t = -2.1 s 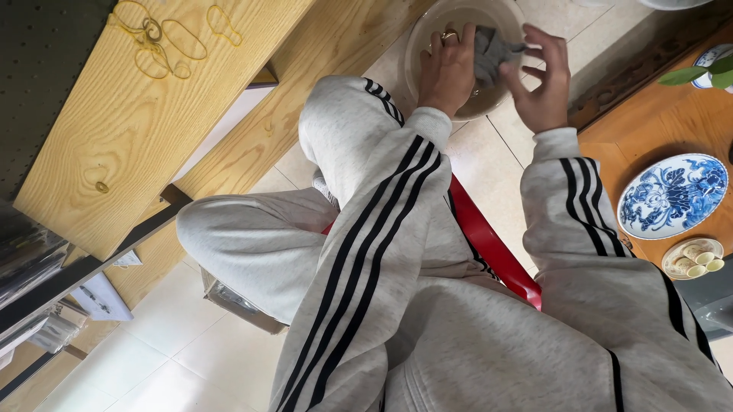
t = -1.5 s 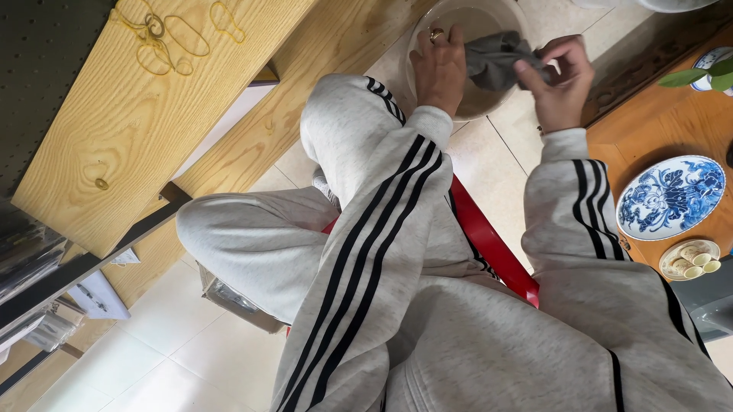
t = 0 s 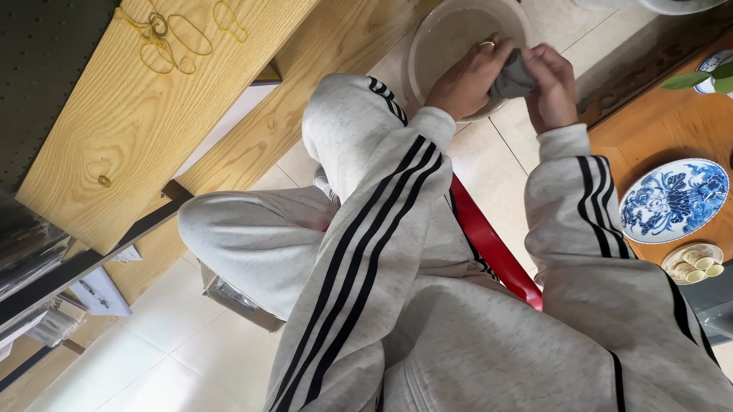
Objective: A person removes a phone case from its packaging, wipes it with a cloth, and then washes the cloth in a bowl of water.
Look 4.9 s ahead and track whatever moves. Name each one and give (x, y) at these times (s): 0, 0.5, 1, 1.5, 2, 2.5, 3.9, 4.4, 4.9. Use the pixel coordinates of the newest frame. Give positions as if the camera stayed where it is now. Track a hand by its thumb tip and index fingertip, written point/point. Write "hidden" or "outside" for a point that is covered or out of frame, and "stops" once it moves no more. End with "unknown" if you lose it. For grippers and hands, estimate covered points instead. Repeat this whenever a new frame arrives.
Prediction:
gray cloth: (514, 76) (513, 117) (495, 107) (489, 98) (484, 90) (478, 82) (491, 58) (492, 63) (492, 68)
left hand: (487, 82)/(513, 50) (494, 92)/(537, 82) (493, 63)/(503, 59) (455, 79)/(466, 84) (471, 85)/(471, 81) (468, 95)/(473, 73) (471, 73)/(475, 88) (482, 80)/(480, 89) (493, 83)/(488, 90)
right hand: (527, 50)/(527, 70) (520, 121)/(491, 125) (480, 103)/(479, 90) (478, 77)/(482, 57) (487, 63)/(478, 61) (472, 92)/(476, 54) (486, 83)/(494, 56) (499, 78)/(493, 53) (494, 64)/(489, 57)

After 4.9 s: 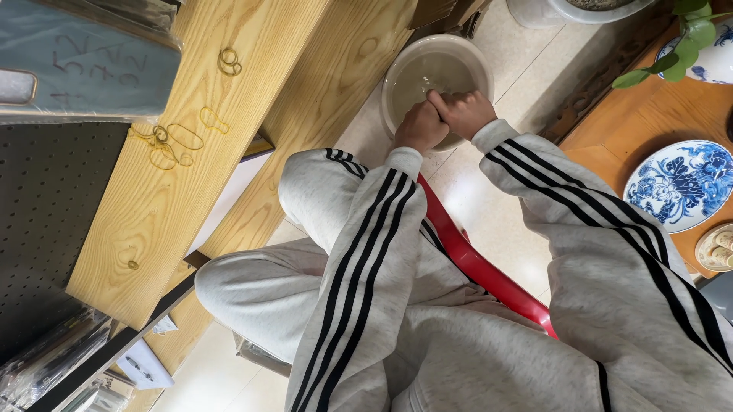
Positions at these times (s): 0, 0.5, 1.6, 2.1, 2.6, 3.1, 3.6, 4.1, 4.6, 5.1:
gray cloth: (443, 106) (443, 111) hidden hidden hidden hidden hidden (439, 109) (406, 119) (197, 295)
left hand: (443, 120)/(443, 126) (432, 117)/(430, 120) (434, 113)/(436, 122) (434, 119)/(435, 125) (436, 124)/(435, 126) (435, 124)/(435, 125) (436, 125)/(435, 125) (422, 133)/(423, 99) (273, 247)/(263, 234) (194, 306)/(177, 296)
right hand: (442, 103)/(436, 98) (436, 134)/(430, 99) (440, 125)/(435, 93) (443, 105)/(436, 91) (438, 104)/(433, 100) (438, 104)/(434, 101) (437, 106)/(433, 102) (441, 113)/(437, 92) (398, 135)/(401, 110) (195, 297)/(200, 275)

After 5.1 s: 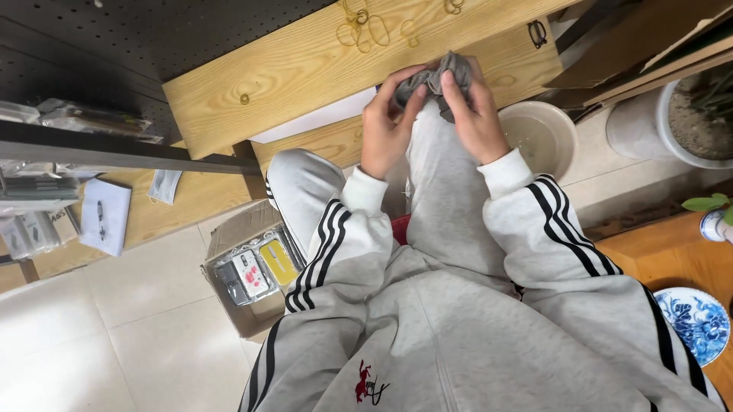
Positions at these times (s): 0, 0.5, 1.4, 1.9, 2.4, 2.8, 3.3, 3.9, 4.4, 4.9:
gray cloth: (435, 82) (607, 83) (608, 127) (598, 120) (597, 121) (569, 132) (580, 159) (575, 153) (571, 148) hidden
left hand: (424, 90)/(423, 73) (511, 89)/(522, 77) (565, 97)/(573, 99) (557, 103)/(564, 110) (554, 118)/(552, 121) (566, 153)/(564, 113) (562, 154)/(604, 140) (551, 147)/(554, 151) (554, 141)/(555, 147) (581, 126)/(574, 128)
right hand: (450, 75)/(439, 74) (680, 61)/(671, 51) (610, 108)/(606, 112) (596, 104)/(586, 121) (624, 106)/(595, 124) (613, 103)/(574, 95) (583, 155)/(557, 150) (559, 159)/(565, 136) (580, 150)/(583, 129) (574, 134)/(585, 114)

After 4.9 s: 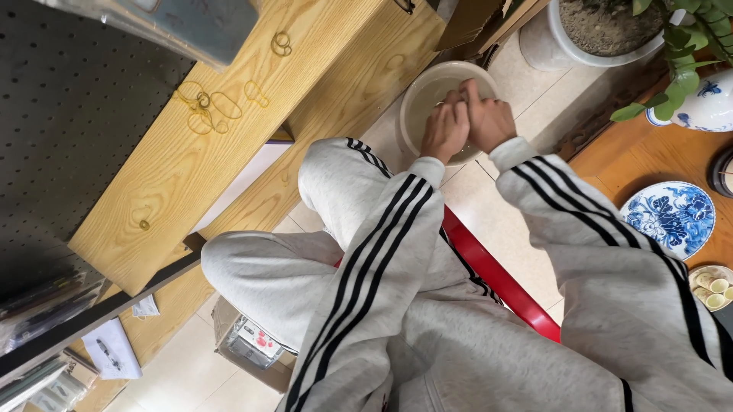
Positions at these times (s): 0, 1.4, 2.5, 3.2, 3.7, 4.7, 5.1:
gray cloth: hidden (476, 112) hidden hidden hidden (243, 287) (270, 293)
left hand: (462, 110)/(461, 109) (480, 71)/(486, 95) (445, 61)/(462, 102) (409, 95)/(439, 110) (409, 106)/(438, 114) (215, 304)/(223, 298) (237, 309)/(243, 303)
right hand: (462, 118)/(462, 94) (453, 148)/(470, 140) (446, 121)/(459, 112) (453, 122)/(455, 110) (452, 132)/(444, 114) (256, 269)/(264, 277) (280, 275)/(293, 277)

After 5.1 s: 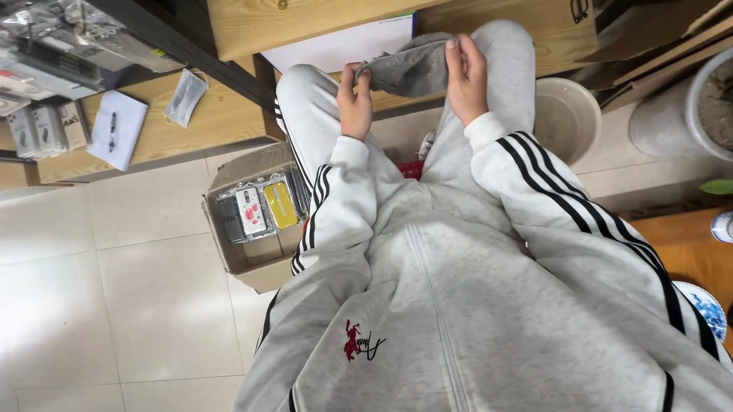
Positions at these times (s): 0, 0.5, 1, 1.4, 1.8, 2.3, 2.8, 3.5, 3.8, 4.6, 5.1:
gray cloth: (410, 69) (422, 104) (416, 85) (413, 82) (403, 86) (393, 98) (402, 79) (416, 77) (412, 67) stops
left hand: (365, 71)/(370, 73) (414, 112)/(414, 95) (390, 84)/(382, 79) (373, 69)/(359, 97) (365, 69)/(355, 73) (348, 64)/(375, 48) (361, 67)/(360, 73) (372, 77)/(352, 47) (344, 69)/(343, 64) (336, 70)/(337, 66) (342, 67)/(344, 72)
right hand: (449, 43)/(449, 59) (422, 73)/(427, 80) (437, 57)/(439, 69) (436, 62)/(429, 64) (428, 68)/(436, 60) (417, 80)/(435, 55) (445, 56)/(471, 23) (472, 38)/(504, 16) (473, 36)/(486, 29) (470, 29)/(491, 60) (481, 28)/(498, 54)

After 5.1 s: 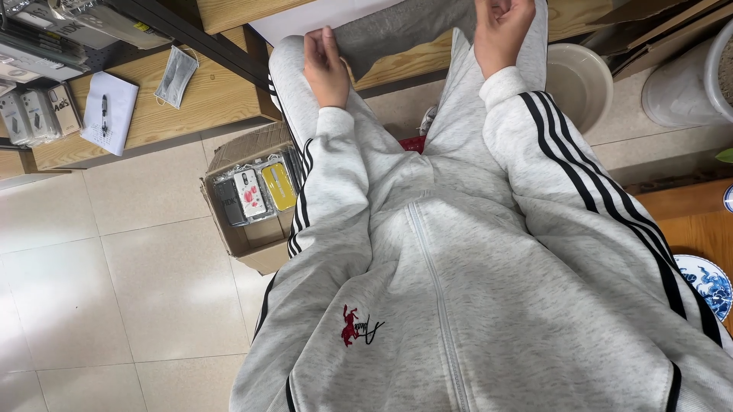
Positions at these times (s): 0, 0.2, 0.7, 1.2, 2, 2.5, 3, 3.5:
gray cloth: (403, 30) (410, 24) (408, 32) (402, 75) (411, 58) (421, 67) (414, 53) (405, 51)
left hand: (329, 34)/(331, 40) (349, 38)/(344, 30) (338, 39)/(339, 45) (386, 46)/(385, 59) (370, 34)/(399, 39) (393, 51)/(400, 56) (391, 51)/(384, 41) (383, 47)/(381, 34)
right hand: outside/(498, 12) outside/(511, 11) outside/(483, 7) (404, 38)/(414, 40) (408, 37)/(406, 26) (426, 19)/(416, 18) (443, 6)/(437, 1) (415, 40)/(412, 33)

